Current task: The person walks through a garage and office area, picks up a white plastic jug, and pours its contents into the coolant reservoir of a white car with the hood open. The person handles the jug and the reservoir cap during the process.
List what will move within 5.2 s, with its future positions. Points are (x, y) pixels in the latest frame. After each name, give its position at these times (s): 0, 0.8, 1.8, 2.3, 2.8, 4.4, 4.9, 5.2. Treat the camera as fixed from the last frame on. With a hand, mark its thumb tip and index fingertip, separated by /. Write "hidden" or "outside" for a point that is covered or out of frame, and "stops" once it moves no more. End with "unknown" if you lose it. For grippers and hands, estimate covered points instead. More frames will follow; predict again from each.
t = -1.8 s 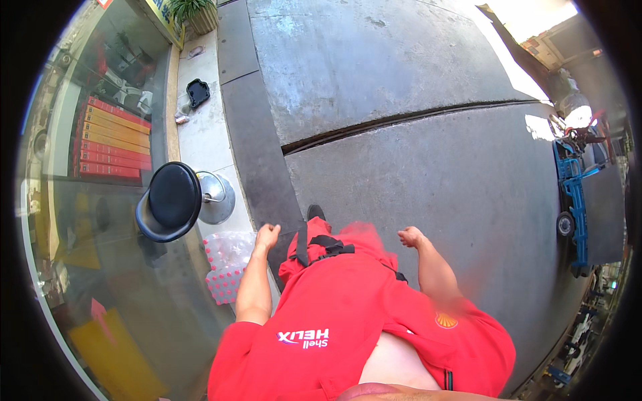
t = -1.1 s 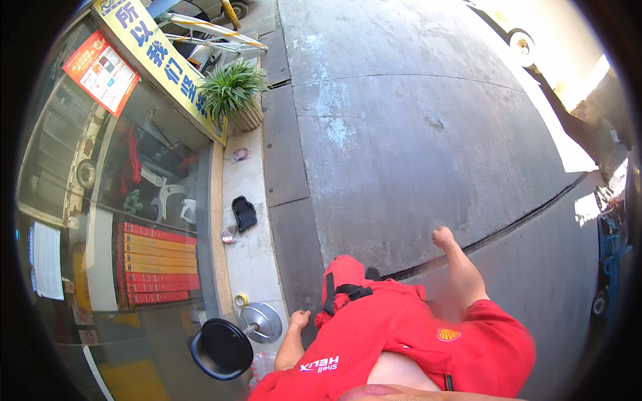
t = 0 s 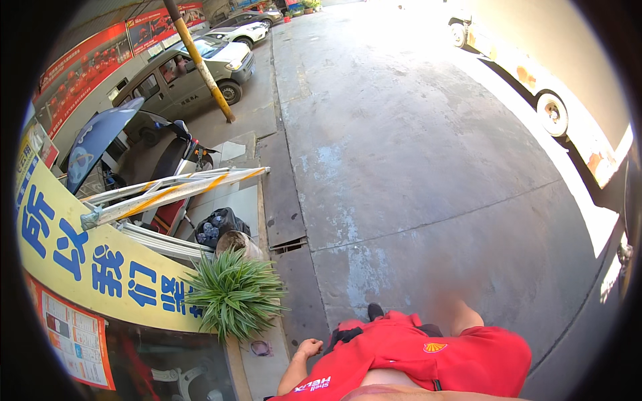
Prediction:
left hand: (320, 341)/(320, 345) (280, 191)/(281, 197) (271, 118)/(272, 121) (269, 92)/(270, 95) (278, 88)/(278, 90) (274, 48)/(274, 49) (279, 47)/(279, 48) (278, 45)/(278, 46)
right hand: (439, 303)/(439, 306) (390, 194)/(390, 195) (325, 98)/(326, 100) (323, 81)/(323, 83) (295, 60)/(296, 62) (309, 48)/(309, 48) (292, 35)/(292, 36) (291, 35)/(292, 36)

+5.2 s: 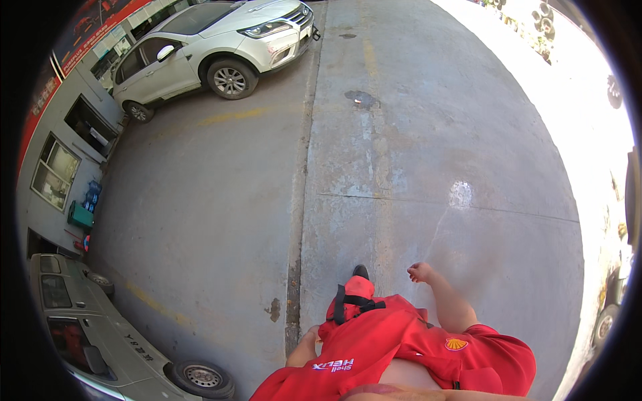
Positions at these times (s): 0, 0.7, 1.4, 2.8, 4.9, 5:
left hand: (329, 329)/(329, 332) (323, 180)/(324, 185) (320, 75)/(320, 77) (318, 23)/(318, 25) (252, 23)/(253, 24) (248, 22)/(249, 24)
right hand: (411, 270)/(410, 274) (418, 164)/(418, 168) (401, 99)/(399, 101) (377, 35)/(375, 35) (278, 14)/(278, 13) (277, 14)/(277, 13)

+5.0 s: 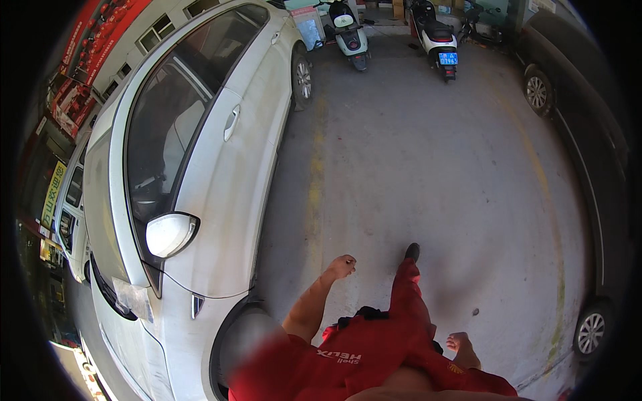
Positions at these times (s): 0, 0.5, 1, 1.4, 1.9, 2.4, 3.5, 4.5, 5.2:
left hand: (352, 263)/(355, 264) (358, 250)/(356, 250) (359, 133)/(360, 136) (364, 83)/(366, 84) (368, 67)/(369, 70) (369, 36)/(369, 38) (364, 19)/(366, 20) (362, 6)/(360, 7) outside
right hand: (450, 336)/(454, 337) (450, 171)/(450, 172) (443, 138)/(445, 135) (443, 113)/(443, 111) (410, 55)/(410, 55) (413, 46)/(414, 44) (413, 33)/(413, 33) (380, 1)/(380, 1) outside

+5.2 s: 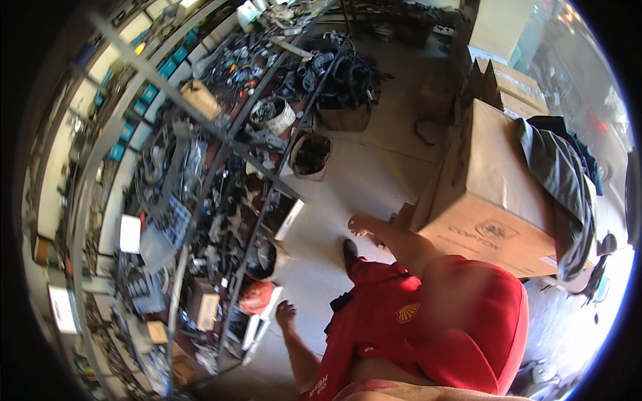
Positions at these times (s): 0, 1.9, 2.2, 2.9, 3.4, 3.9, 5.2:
white plastic jug with green label: hidden (258, 5) (258, 5) (258, 5) (258, 5) (258, 5) outside
left hand: (284, 301)/(287, 298) (361, 76)/(361, 79) (364, 62)/(363, 64) (360, 42)/(358, 43) (355, 36)/(354, 39) (355, 31)/(358, 34) (373, 28)/(375, 30)
right hand: (346, 227)/(347, 230) (440, 79)/(440, 81) (429, 54)/(428, 56) (417, 34)/(416, 36) (340, 5)/(341, 9) (284, 1)/(282, 4) outside

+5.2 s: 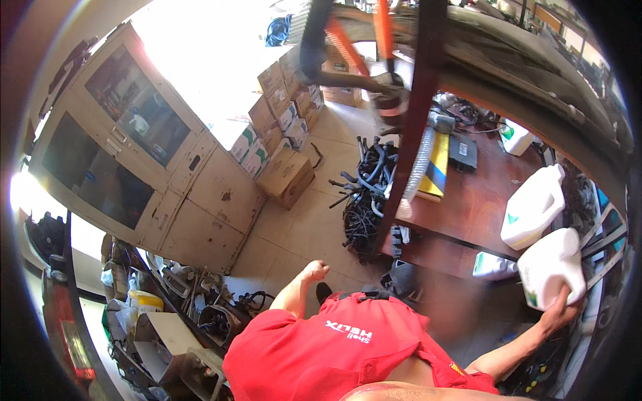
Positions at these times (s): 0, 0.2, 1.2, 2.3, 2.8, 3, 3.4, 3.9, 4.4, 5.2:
white plastic jug with green label: (552, 268) (469, 267) (327, 111) (365, 67) (382, 42) (391, 29) (392, 19) (384, 14) (343, 11) (299, 15)
left hand: (327, 268)/(325, 271) (322, 247)/(320, 249) (253, 229)/(254, 232) (291, 134)/(288, 140) (339, 91)/(338, 95) (350, 83)/(350, 87) (374, 57)/(374, 60) (344, 59)/(344, 62) (327, 62)/(330, 65) (288, 67)/(290, 69)
right hand: (570, 276)/(581, 267) (505, 275)/(511, 262) (317, 96)/(304, 94) (359, 70)/(354, 68) (373, 45)/(369, 43) (383, 34)/(379, 33) (385, 24)/(382, 22) (375, 17)/(373, 19) (336, 16)/(334, 17) (291, 19)/(291, 21)

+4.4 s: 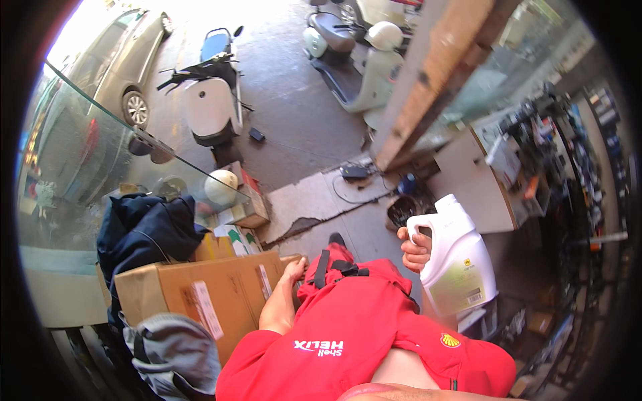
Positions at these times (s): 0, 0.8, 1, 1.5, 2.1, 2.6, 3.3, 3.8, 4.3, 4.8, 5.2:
white plastic jug with green label: (453, 258) (358, 55) (343, 39) (325, 36) (290, 6) outside outside outside outside outside outside
left hand: (306, 257)/(309, 265) (253, 180)/(255, 185) (256, 160)/(258, 165) (264, 100)/(261, 105) (265, 54)/(264, 58) (256, 58)/(255, 61) (253, 16)/(253, 19) (250, 15)/(251, 16) outside outside outside
right hand: (418, 235)/(406, 238) (325, 55)/(320, 60) (314, 41)/(309, 44) (311, 36)/(307, 38) (283, 5)/(281, 6) outside outside outside outside outside outside

